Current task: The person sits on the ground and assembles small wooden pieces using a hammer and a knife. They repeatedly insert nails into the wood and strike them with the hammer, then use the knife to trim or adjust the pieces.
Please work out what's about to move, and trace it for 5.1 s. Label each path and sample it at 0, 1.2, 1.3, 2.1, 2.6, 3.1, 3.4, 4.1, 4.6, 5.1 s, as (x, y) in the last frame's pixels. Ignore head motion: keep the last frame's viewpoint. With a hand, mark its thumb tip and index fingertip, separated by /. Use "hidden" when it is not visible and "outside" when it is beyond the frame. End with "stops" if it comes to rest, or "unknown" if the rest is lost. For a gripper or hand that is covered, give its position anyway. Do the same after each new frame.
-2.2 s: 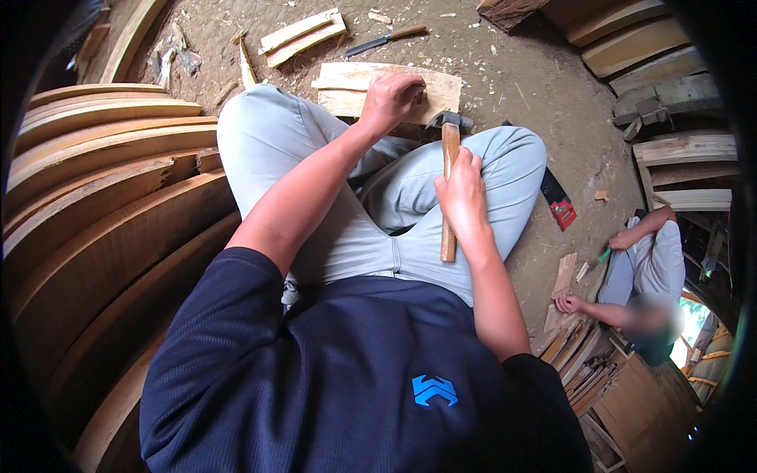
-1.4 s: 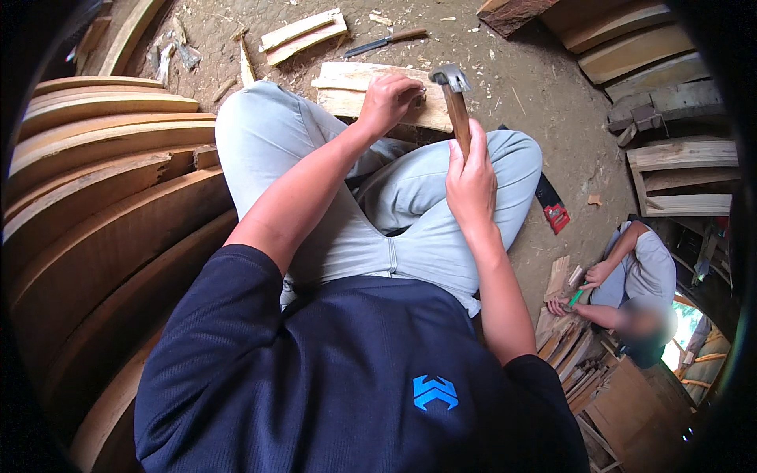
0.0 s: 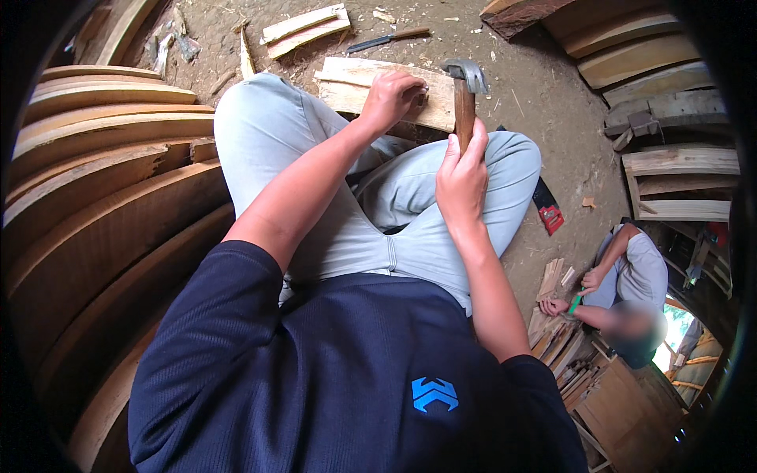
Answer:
left hand: (420, 90)/(422, 86) (420, 92)/(422, 88) (420, 92)/(422, 88) (423, 98)/(427, 82) (414, 104)/(417, 75) (423, 110)/(428, 81) stops
right hand: (450, 141)/(471, 120) (448, 137)/(470, 116) (449, 138)/(470, 118) (457, 139)/(475, 121) (459, 127)/(466, 124) (455, 139)/(464, 133) (456, 136)/(466, 126) (452, 138)/(467, 126) stops

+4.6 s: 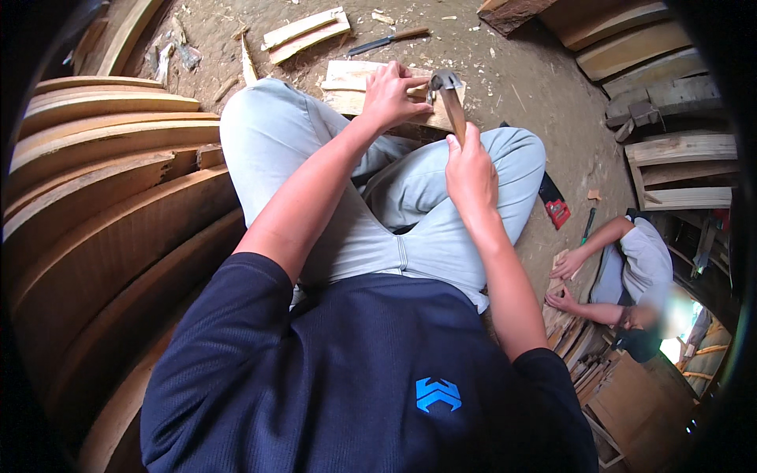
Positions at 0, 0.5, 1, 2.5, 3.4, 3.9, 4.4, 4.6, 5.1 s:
claw hammer with wooden handle: (458, 123) (456, 120) (460, 117) (490, 133) (471, 126) (442, 125) (446, 112) (454, 138) (454, 138)
long thin wooden strip: (375, 89) (375, 88) (375, 86) (377, 90) (391, 146) (393, 148) (384, 123) (392, 126) (399, 137)
short wooden crosspiece: (431, 95) (431, 94) (431, 92) (428, 95) (400, 97) (405, 98) (393, 74) (403, 81) (424, 92)
left hand: (428, 110)/(429, 81) (430, 109)/(427, 81) (431, 110)/(429, 80) (401, 104)/(400, 84) (396, 122)/(400, 134) (400, 121)/(401, 136) (392, 108)/(395, 122) (401, 115)/(400, 123) (412, 129)/(409, 124)
right hand: (452, 136)/(466, 128) (452, 132)/(465, 126) (455, 131)/(470, 127) (484, 146)/(490, 142) (468, 147)/(475, 131) (446, 142)/(452, 123) (447, 131)/(460, 107) (429, 111)/(450, 91) (438, 108)/(439, 95)

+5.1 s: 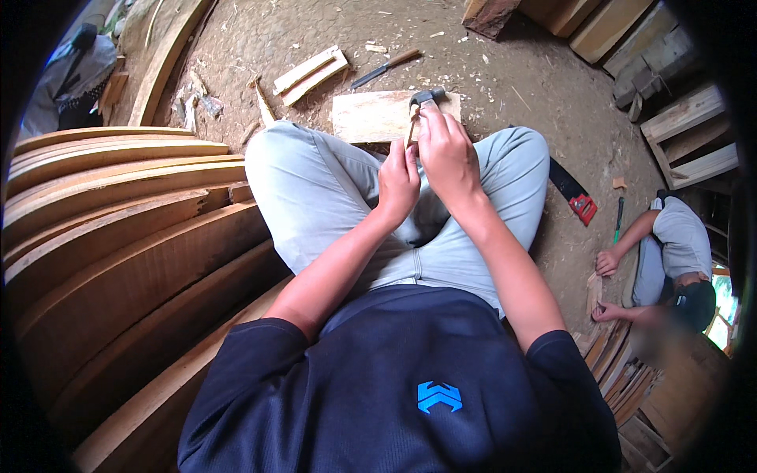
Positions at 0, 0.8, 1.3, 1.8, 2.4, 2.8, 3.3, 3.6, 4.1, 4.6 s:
long thin wooden strip: (403, 157) (418, 166) (418, 170) (418, 173) (417, 181) (406, 187) (411, 191) (413, 205) (422, 201) (425, 201)
short wooden crosspiece: (415, 111) (439, 129) (440, 130) (440, 127) (429, 124) (443, 141) (452, 159) (450, 153) (447, 137) (440, 131)
left hand: (413, 148)/(410, 143) (434, 154)/(429, 122) (435, 153)/(435, 125) (433, 150)/(434, 124) (427, 146)/(433, 130) (428, 151)/(436, 163) (441, 167)/(431, 185) (448, 165)/(440, 183) (445, 150)/(448, 169) (442, 148)/(448, 164)
right hand: (427, 123)/(426, 111) (450, 129)/(446, 128) (453, 129)/(450, 132) (452, 125)/(451, 126) (443, 123)/(434, 116) (439, 131)/(436, 125) (450, 151)/(448, 146) (452, 147)/(453, 143) (461, 135)/(454, 110) (450, 147)/(450, 136)

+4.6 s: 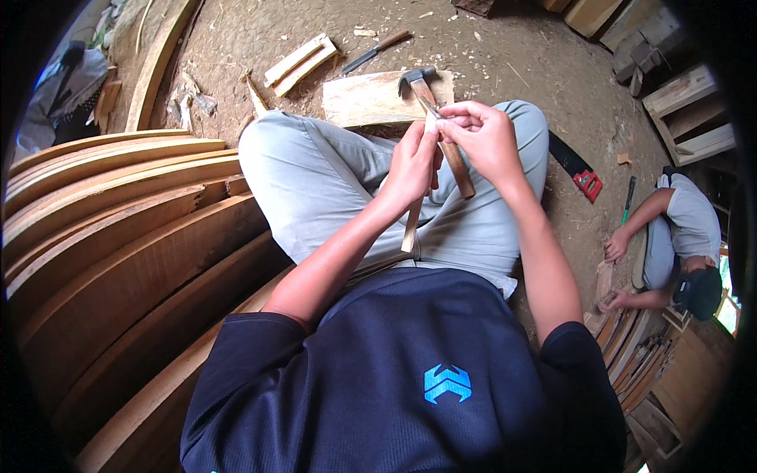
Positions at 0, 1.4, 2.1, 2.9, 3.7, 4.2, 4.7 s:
long thin wooden strip: (420, 180) (411, 177) (414, 174) (396, 155) (397, 152) (385, 153) (394, 155)
short wooden crosspiece: (431, 109) (422, 111) (435, 109) (425, 105) (432, 105) (424, 123) (432, 122)
left hand: (433, 125)/(441, 141) (417, 123)/(426, 142) (421, 130)/(429, 139) (422, 116)/(416, 120) (428, 113)/(431, 123) (415, 133)/(407, 137) (424, 135)/(417, 137)
right hand: (441, 123)/(441, 113) (436, 104)/(437, 99) (459, 102)/(452, 101) (441, 118)/(441, 115) (444, 118)/(437, 121) (432, 134)/(434, 135) (431, 133)/(432, 138)

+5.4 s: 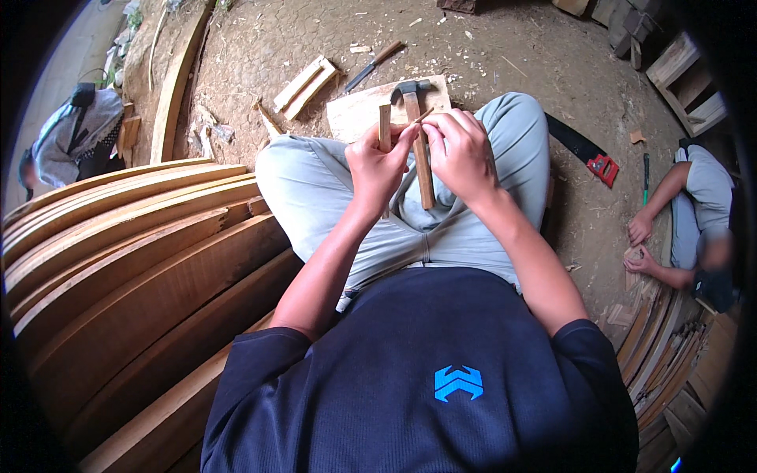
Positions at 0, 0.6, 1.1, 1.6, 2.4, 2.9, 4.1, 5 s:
long thin wooden strip: (386, 160) (391, 168) (390, 175) (403, 178) (408, 178) (407, 188) (397, 161) (395, 159)
short wooden crosspiece: (422, 117) (419, 117) (415, 114) (408, 113) (418, 115) (418, 128) (383, 110) (377, 113)
left hand: (413, 129)/(408, 128) (413, 136)/(409, 134) (397, 134)/(404, 137) (411, 138)/(414, 136) (416, 138)/(421, 138) (417, 145)/(420, 153) (395, 121)/(388, 126) (398, 142)/(378, 135)
right hand: (431, 126)/(431, 122) (425, 128)/(425, 127) (427, 113)/(422, 108) (425, 116)/(418, 111) (432, 118)/(427, 112) (436, 129)/(424, 124) (392, 108)/(388, 106) (379, 112)/(377, 103)

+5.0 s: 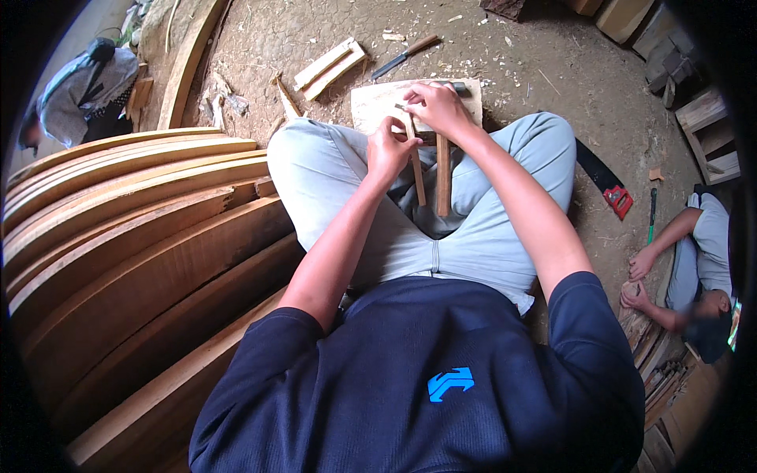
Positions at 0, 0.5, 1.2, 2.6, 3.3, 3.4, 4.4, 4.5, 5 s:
left hand: (422, 141)/(401, 129) (412, 139)/(404, 120) (416, 141)/(411, 132) (407, 113)/(399, 103) (412, 109)/(412, 102) (410, 112)/(410, 106) (419, 136)/(407, 121) (418, 131)/(405, 119) (407, 114)/(404, 110)
right hand: (407, 107)/(405, 97) (409, 102)/(409, 98) (418, 100)/(418, 97) (413, 108)/(411, 104) (417, 107)/(408, 80) (415, 109)/(404, 82) (415, 101)/(405, 97) (414, 100)/(402, 95) (416, 101)/(399, 85)

